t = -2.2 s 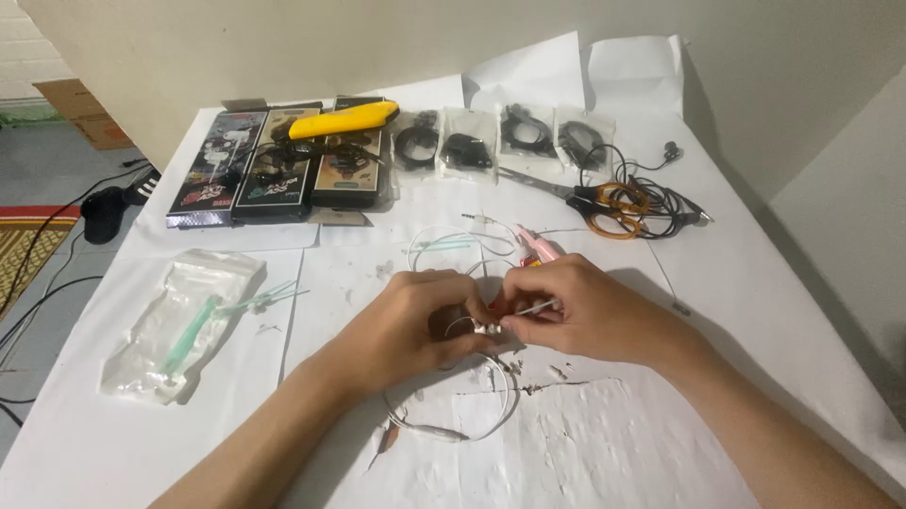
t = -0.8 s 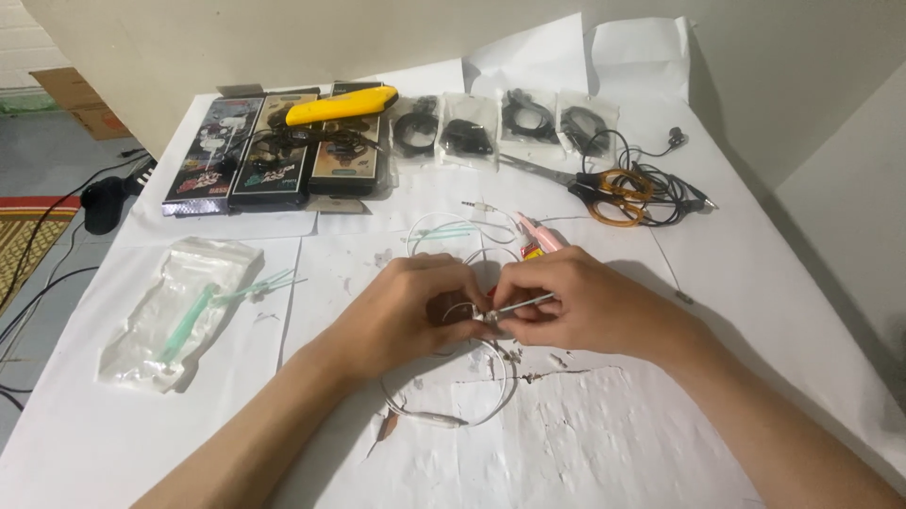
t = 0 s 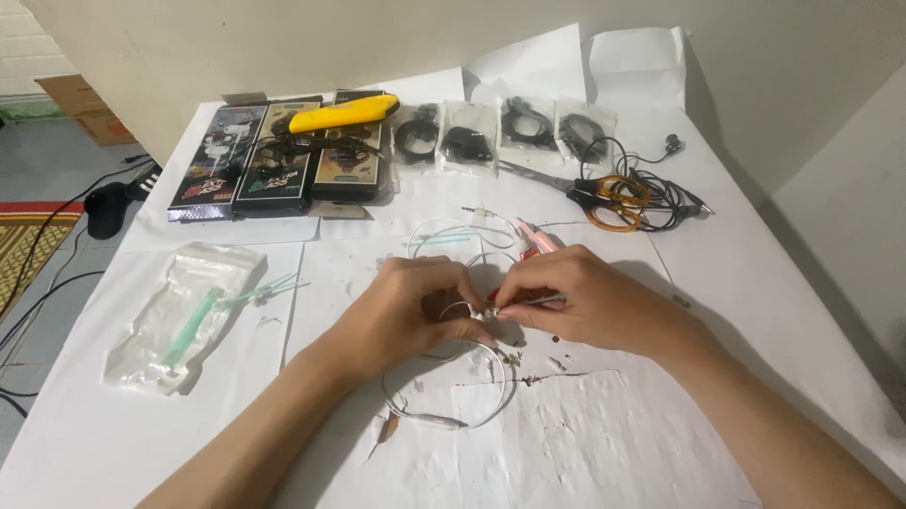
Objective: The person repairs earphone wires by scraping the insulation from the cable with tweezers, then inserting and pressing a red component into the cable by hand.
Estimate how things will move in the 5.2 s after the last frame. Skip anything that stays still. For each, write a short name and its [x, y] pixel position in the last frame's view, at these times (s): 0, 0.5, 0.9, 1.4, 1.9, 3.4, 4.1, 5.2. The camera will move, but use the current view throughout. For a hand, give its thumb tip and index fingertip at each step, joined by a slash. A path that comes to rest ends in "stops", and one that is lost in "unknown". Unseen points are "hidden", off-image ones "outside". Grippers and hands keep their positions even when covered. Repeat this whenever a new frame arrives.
thin pale tweezers tool: [535, 301] [537, 290] [539, 291] [538, 280] [539, 289] [531, 303] stops
right hand: [509, 312]/[514, 319] [515, 307]/[524, 318] [514, 294]/[518, 312] [509, 293]/[520, 304] [506, 290]/[510, 310] [511, 317]/[526, 322] [506, 316]/[521, 325] [505, 308]/[508, 321]

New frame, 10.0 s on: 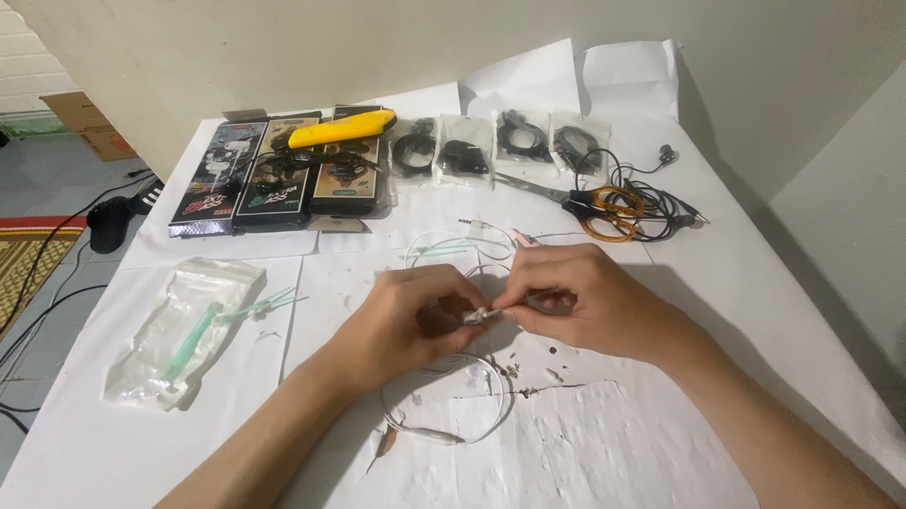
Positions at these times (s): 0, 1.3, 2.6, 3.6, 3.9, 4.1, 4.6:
right hand: [506, 313]/[508, 322] [505, 309]/[521, 333] [510, 302]/[522, 321] [500, 311]/[526, 330] [505, 304]/[516, 331] [501, 306]/[509, 322] [506, 317]/[507, 327]

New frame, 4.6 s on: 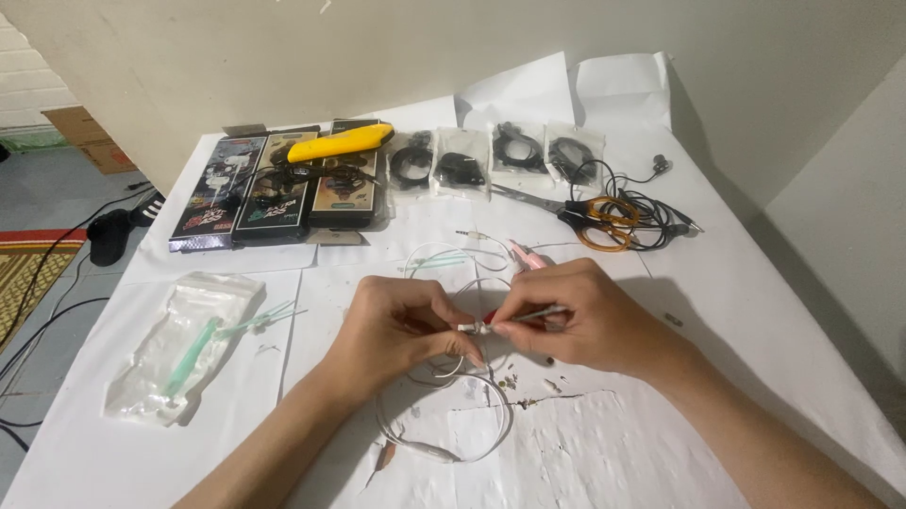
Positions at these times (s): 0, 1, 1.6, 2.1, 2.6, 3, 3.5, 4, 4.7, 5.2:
white wired earphones: [470, 328] [472, 329] [471, 331] [473, 329] [476, 326] [470, 317] [468, 310] [466, 306] [462, 323] [452, 342]
thin pale tweezers tool: [534, 314] [537, 314] [536, 325] [536, 322] [537, 320] [526, 315] [523, 302] [525, 298] [521, 302] [519, 312]
left hand: [484, 352]/[470, 322] [484, 355]/[471, 328] [486, 355]/[476, 322] [485, 353]/[475, 325] [482, 342]/[484, 320] [480, 332]/[483, 313] [474, 321]/[479, 304] [469, 313]/[476, 305] [470, 344]/[467, 321] [452, 357]/[452, 343]
right hand: [503, 328]/[504, 338] [504, 324]/[511, 333] [501, 338]/[514, 341] [505, 330]/[515, 337] [506, 327]/[516, 335] [491, 330]/[508, 335] [493, 313]/[500, 322] [495, 303]/[495, 315] [499, 312]/[500, 318] [500, 331]/[497, 330]

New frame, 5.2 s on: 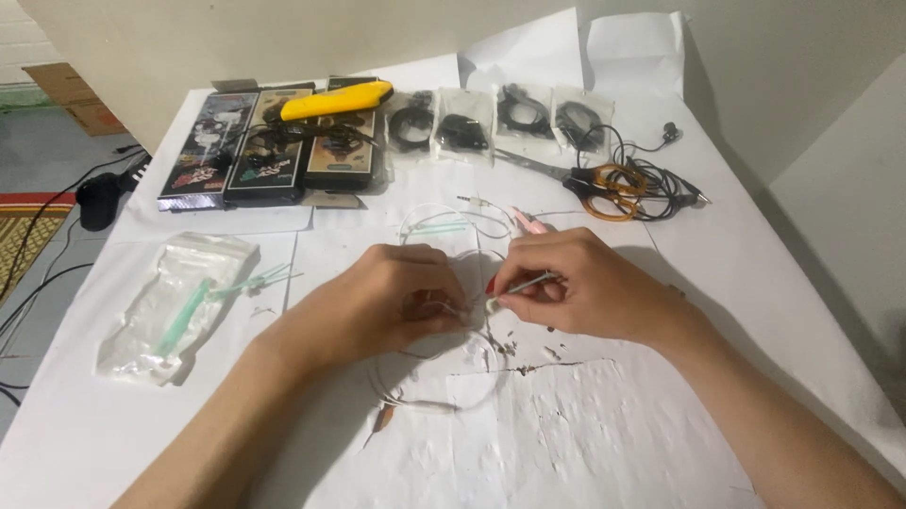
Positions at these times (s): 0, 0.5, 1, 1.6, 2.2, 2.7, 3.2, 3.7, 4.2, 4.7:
white wired earphones: [456, 312] [466, 297] [460, 289] [462, 292] [464, 293] [463, 293] [462, 294] [462, 294] [467, 306] [464, 297]
left hand: [455, 329]/[456, 314] [458, 315]/[472, 289] [451, 312]/[469, 282] [454, 309]/[471, 287] [452, 312]/[472, 286] [453, 313]/[471, 288] [455, 312]/[470, 289] [453, 316]/[471, 289] [473, 321]/[468, 303] [469, 318]/[476, 302]

